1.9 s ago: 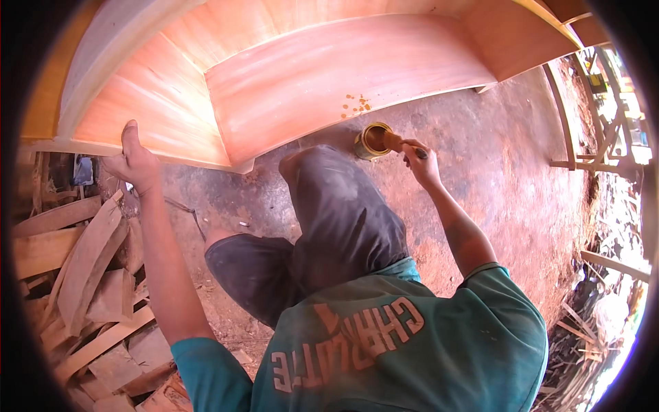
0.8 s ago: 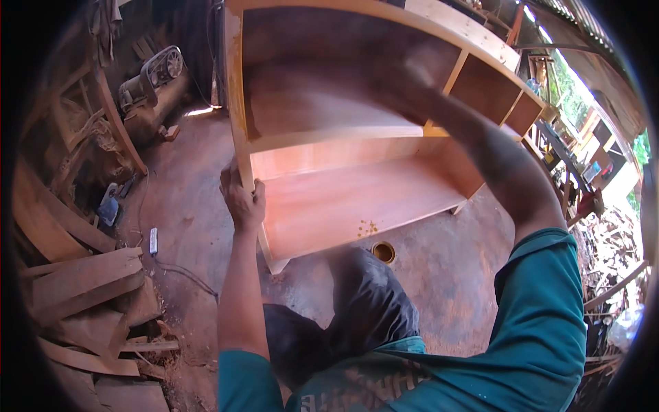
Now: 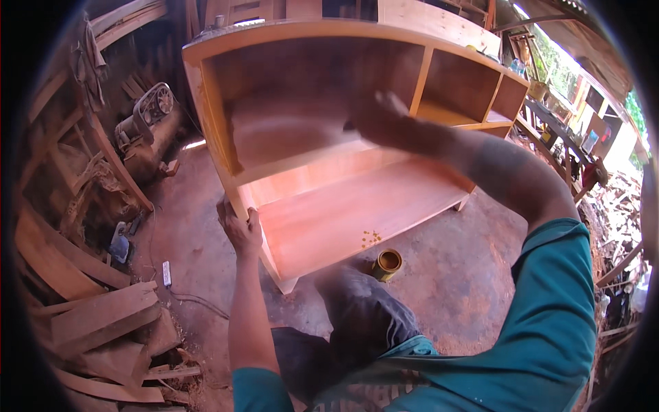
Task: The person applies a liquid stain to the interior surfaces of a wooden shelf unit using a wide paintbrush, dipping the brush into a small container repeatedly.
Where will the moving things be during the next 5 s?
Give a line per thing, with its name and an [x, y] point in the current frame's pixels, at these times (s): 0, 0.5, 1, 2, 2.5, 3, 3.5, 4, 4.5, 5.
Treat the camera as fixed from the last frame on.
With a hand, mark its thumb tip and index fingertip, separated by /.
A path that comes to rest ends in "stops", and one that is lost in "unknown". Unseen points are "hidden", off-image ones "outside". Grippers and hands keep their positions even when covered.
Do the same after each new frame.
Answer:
wide paintbrush: [353, 122] [359, 138] [395, 166] [449, 214] [399, 257] [410, 264] [404, 268] [411, 274] [382, 93] hidden
left hand: [246, 211]/[231, 196] [247, 210]/[233, 195] [244, 211]/[232, 199] [251, 206]/[237, 196] [234, 207]/[226, 206] [227, 213]/[221, 210] [223, 224]/[219, 225] [244, 215]/[232, 203] [245, 214]/[230, 189] [249, 211]/[229, 187]
right hand: [354, 101]/[359, 91] [368, 117]/[371, 104] [366, 94]/[368, 77] [451, 211]/[447, 211] [398, 255]/[397, 257] [416, 259]/[412, 261] [417, 265]/[415, 267] [424, 268]/[417, 271] [395, 104]/[381, 106] [307, 60]/[303, 64]

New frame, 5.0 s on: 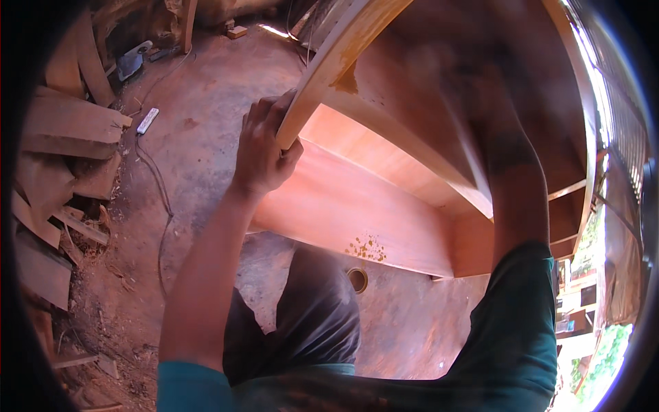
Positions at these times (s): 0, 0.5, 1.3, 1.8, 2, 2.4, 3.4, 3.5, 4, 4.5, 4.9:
wide paintbrush: hidden hidden hidden hidden hidden hidden hidden hidden hidden [488, 118] [457, 13]
right hand: [472, 60]/[464, 58] [435, 29]/[430, 28] [443, 32]/[438, 30] [429, 22]/[423, 21] [462, 39]/[456, 37] [457, 34]/[451, 33] [488, 63]/[478, 60] [470, 44]/[460, 41] [486, 72]/[489, 60] [495, 82]/[492, 73] [443, 33]/[440, 23]

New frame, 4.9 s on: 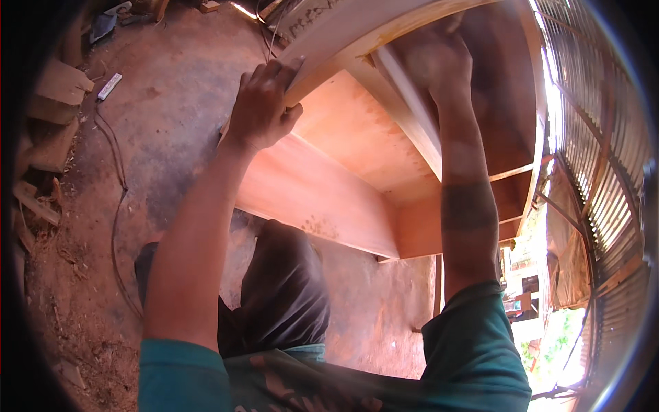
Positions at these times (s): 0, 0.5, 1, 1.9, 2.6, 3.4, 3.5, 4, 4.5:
wide paintbrush: [451, 28] [454, 30] [448, 28] [438, 26] [361, 275] [329, 277] [329, 280] [439, 209] [446, 20]
left hand: [289, 99]/[300, 57] [290, 99]/[300, 56] [286, 102]/[300, 60] [288, 101]/[300, 59] [283, 87]/[279, 68] [267, 77]/[259, 64] [270, 81]/[260, 72] [247, 88]/[245, 61] [274, 89]/[270, 75]
right hand: [435, 40]/[433, 31] [430, 49]/[429, 34] [449, 63]/[440, 57] [453, 60]/[447, 55] [367, 283]/[364, 283] [336, 283]/[332, 283] [336, 287]/[333, 288] [442, 229]/[420, 209] [444, 49]/[448, 41]

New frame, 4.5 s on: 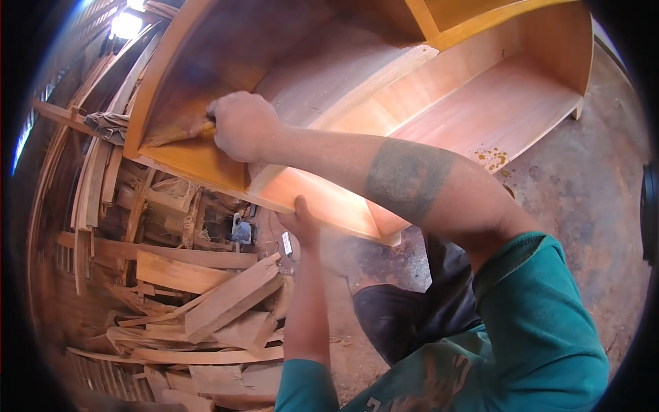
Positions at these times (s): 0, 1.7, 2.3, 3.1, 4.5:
wide paintbrush: [198, 130] [228, 94] [274, 18] [269, 8] [507, 198]
left hand: [297, 195]/[290, 190] [294, 196]/[286, 192] [292, 201]/[281, 199] [289, 200]/[279, 199] [290, 198]/[285, 197]
right hand: [225, 109]/[220, 95] [232, 109]/[239, 110] [289, 29]/[290, 33] [265, 19]/[270, 32] [508, 200]/[507, 196]

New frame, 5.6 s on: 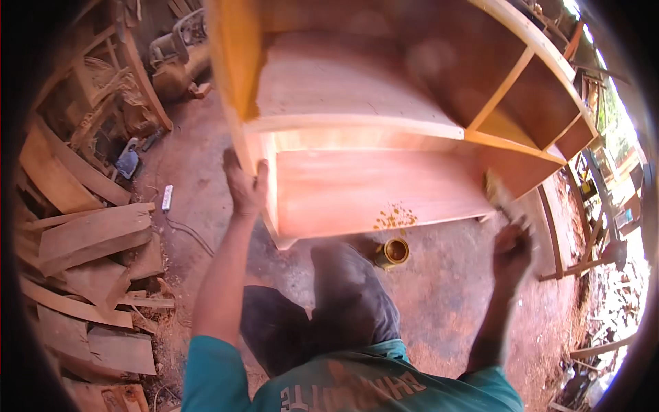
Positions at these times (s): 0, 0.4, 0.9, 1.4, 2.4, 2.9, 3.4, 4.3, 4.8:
wide paintbrush: [505, 208] [341, 25] hidden hidden hidden [430, 65] [428, 91] [448, 93] [391, 80]
left hand: [262, 163]/[247, 148] [265, 159]/[252, 143] [263, 164]/[248, 134] [263, 164]/[250, 148] [259, 164]/[244, 144] [261, 162]/[248, 142] [262, 160]/[246, 134] [259, 163]/[248, 142] [258, 163]/[247, 141]
right hand: [522, 227]/[515, 213] [338, 12]/[334, 12] [333, 12]/[331, 14] [318, 15]/[315, 18] [360, 22]/[356, 26] [375, 32]/[377, 28] [374, 41]/[381, 42] [420, 67]/[423, 67] [382, 49]/[395, 64]

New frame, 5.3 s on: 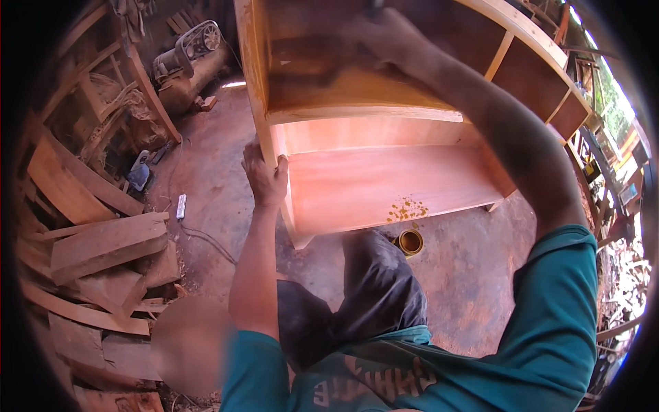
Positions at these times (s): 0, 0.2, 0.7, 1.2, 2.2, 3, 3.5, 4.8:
wide paintbrush: [348, 51] [401, 62] [292, 42] [284, 44] [407, 38] [341, 155] [376, 157] [292, 156]
left hand: [279, 157]/[266, 135] [278, 161]/[265, 138] [279, 160]/[266, 144] [270, 164]/[257, 143] [298, 147]/[283, 124] [282, 156]/[269, 143] [276, 156]/[260, 144] [257, 253]/[242, 247]
right hand: [349, 31]/[353, 40] [370, 35]/[369, 34] [294, 21]/[306, 25] [287, 27]/[289, 31] [400, 25]/[404, 26] [353, 178]/[348, 154] [386, 175]/[381, 162] [294, 143]/[284, 131]

